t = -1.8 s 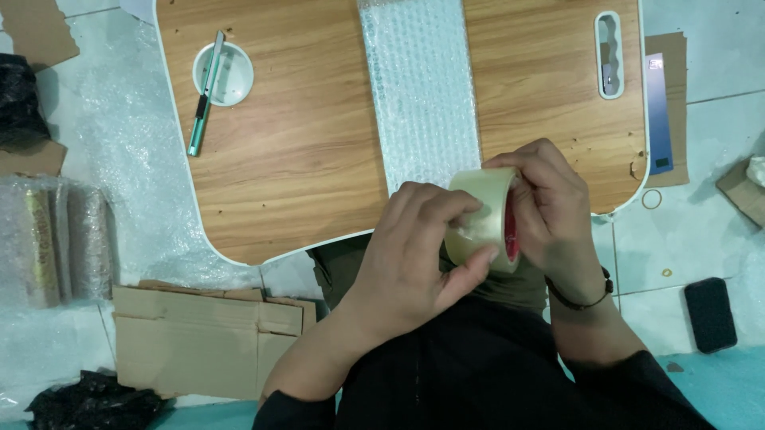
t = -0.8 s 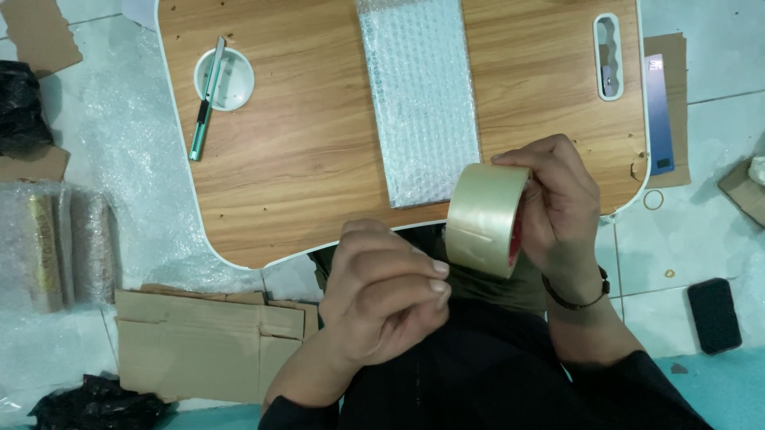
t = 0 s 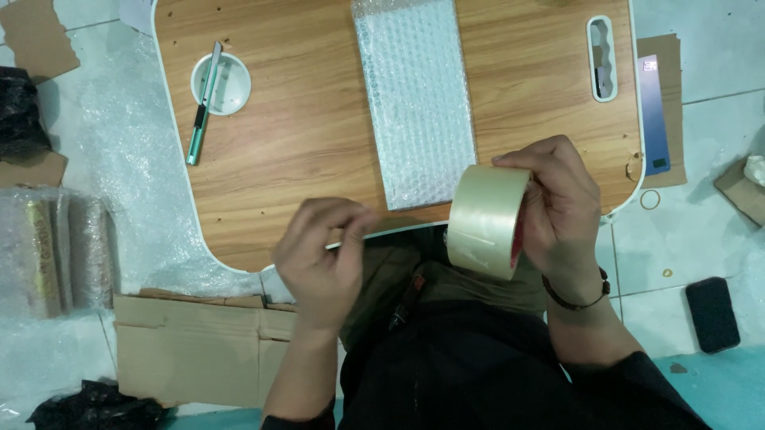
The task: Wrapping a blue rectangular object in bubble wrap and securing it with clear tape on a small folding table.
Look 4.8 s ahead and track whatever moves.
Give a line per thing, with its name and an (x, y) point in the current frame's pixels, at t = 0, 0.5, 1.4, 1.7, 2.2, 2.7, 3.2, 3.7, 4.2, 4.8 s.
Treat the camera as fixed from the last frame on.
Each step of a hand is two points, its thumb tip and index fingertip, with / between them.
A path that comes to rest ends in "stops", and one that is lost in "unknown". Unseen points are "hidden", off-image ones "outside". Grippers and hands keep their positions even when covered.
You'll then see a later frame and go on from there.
left hand: (373, 207)/(368, 212) (93, 219)/(125, 240) (494, 252)/(487, 215) (492, 245)/(485, 221) (492, 244)/(483, 219) (496, 247)/(474, 225) (468, 238)/(474, 225) (462, 251)/(461, 236) (486, 242)/(466, 238) (469, 230)/(468, 226)
right hand: (529, 166)/(492, 162) (517, 176)/(494, 164) (509, 180)/(489, 167) (507, 180)/(492, 167) (507, 181)/(490, 168) (511, 179)/(492, 165) (509, 186)/(487, 169) (513, 172)/(491, 155) (499, 177)/(475, 169) (489, 199)/(461, 174)

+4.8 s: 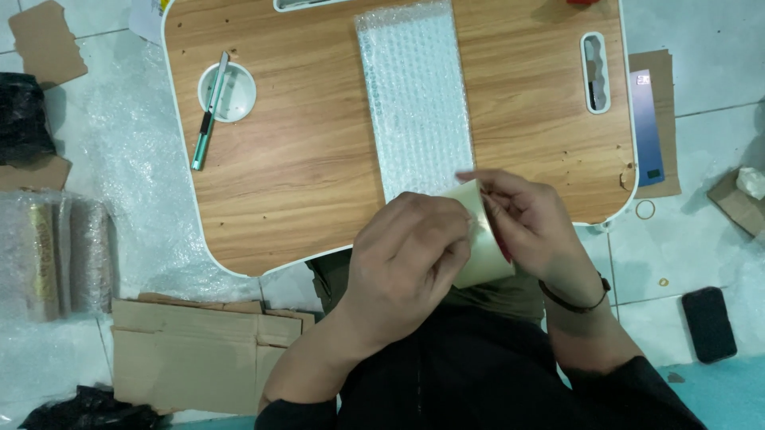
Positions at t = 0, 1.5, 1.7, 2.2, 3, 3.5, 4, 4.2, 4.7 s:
roll of clear tape with red core: (479, 234) (468, 223) (466, 223) (474, 220) (483, 228) (474, 230) (490, 235) (504, 244) (510, 230)
left hand: (466, 230)/(465, 225) (423, 224)/(439, 185) (429, 224)/(445, 186) (444, 206)/(444, 201) (433, 201)/(433, 199) (417, 192)/(421, 186) (379, 178)/(382, 172) (322, 167)/(327, 169) (300, 183)/(303, 185)
right hand: (485, 204)/(458, 179) (447, 274)/(454, 177) (449, 272)/(453, 176) (451, 265)/(456, 167) (479, 252)/(503, 218) (458, 256)/(463, 199) (475, 270)/(473, 192) (500, 267)/(481, 212) (496, 257)/(487, 199)

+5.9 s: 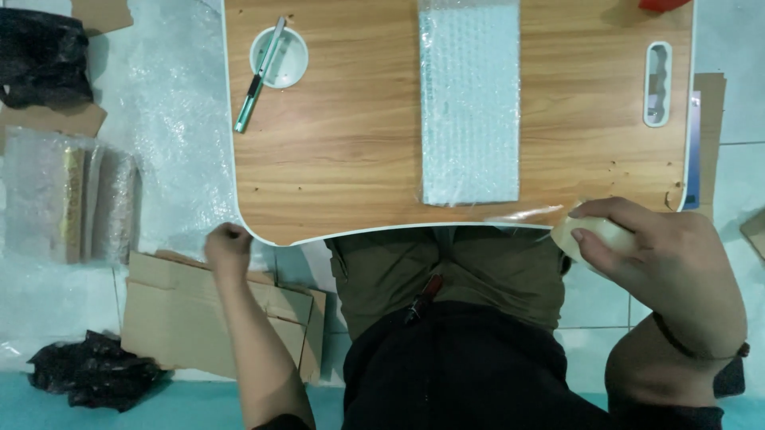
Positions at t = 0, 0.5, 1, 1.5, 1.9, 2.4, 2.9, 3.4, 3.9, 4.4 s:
roll of clear tape with red core: (593, 239) (588, 238) (581, 238) (596, 235) (595, 237) (599, 230) (537, 258) (497, 284) (515, 276) (471, 276)
left hand: (246, 235)/(244, 238) (264, 232)/(265, 238) (260, 251)/(254, 241) (187, 230)/(186, 240) (468, 182)/(490, 147) (468, 178)/(463, 183) (398, 163)/(403, 158) (423, 130)/(440, 103) (438, 95)/(445, 75) (467, 112)/(479, 95)
right hand: (586, 238)/(595, 215) (589, 228)/(592, 211) (576, 239)/(589, 216) (589, 231)/(601, 212) (584, 242)/(592, 217) (582, 241)/(594, 213) (522, 268)/(520, 243) (495, 290)/(497, 268) (503, 276)/(493, 265) (469, 303)/(463, 264)

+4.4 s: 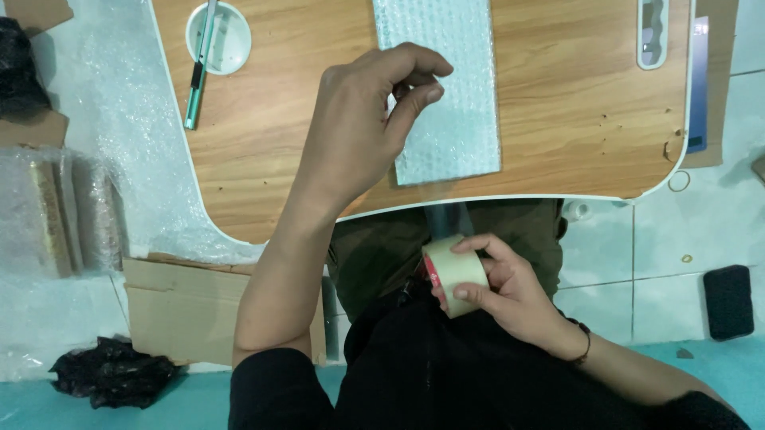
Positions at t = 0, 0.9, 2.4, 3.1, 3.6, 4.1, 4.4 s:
roll of clear tape with red core: (455, 275) (463, 272) (459, 249) (456, 246) stops
left hand: (435, 92)/(446, 72) (431, 45)/(438, 21) (461, 135)/(468, 120) (460, 136)/(460, 119) (448, 143)/(450, 133) (440, 192)/(475, 145) (440, 219)/(473, 141)
right hand: (461, 294)/(454, 252) (473, 272)/(457, 238) (467, 243)/(460, 228) stops

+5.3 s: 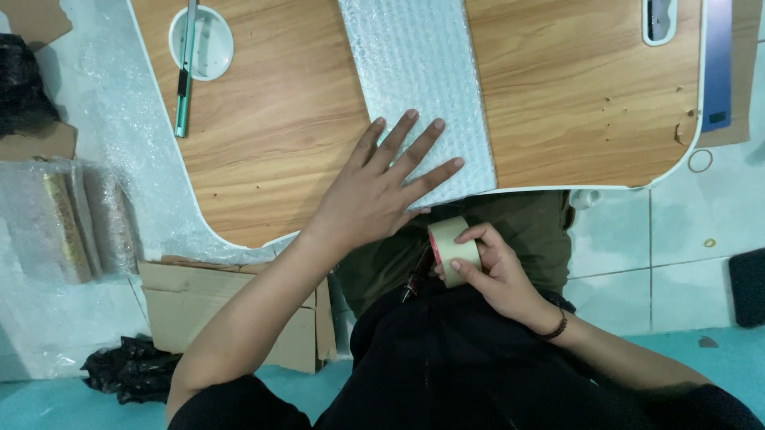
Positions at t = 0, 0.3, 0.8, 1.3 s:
roll of clear tape with red core: (454, 251) (453, 251) (481, 252) (536, 178)
bubble-wrapped flat rectangular package: (417, 98) (417, 98) (441, 88) (458, 13)
left hand: (418, 208)/(460, 156) (422, 203)/(460, 156) (411, 192)/(467, 133) (389, 115)/outside
right hand: (457, 268)/(458, 244) (455, 266)/(457, 243) (480, 279)/(490, 241) (530, 186)/(544, 113)

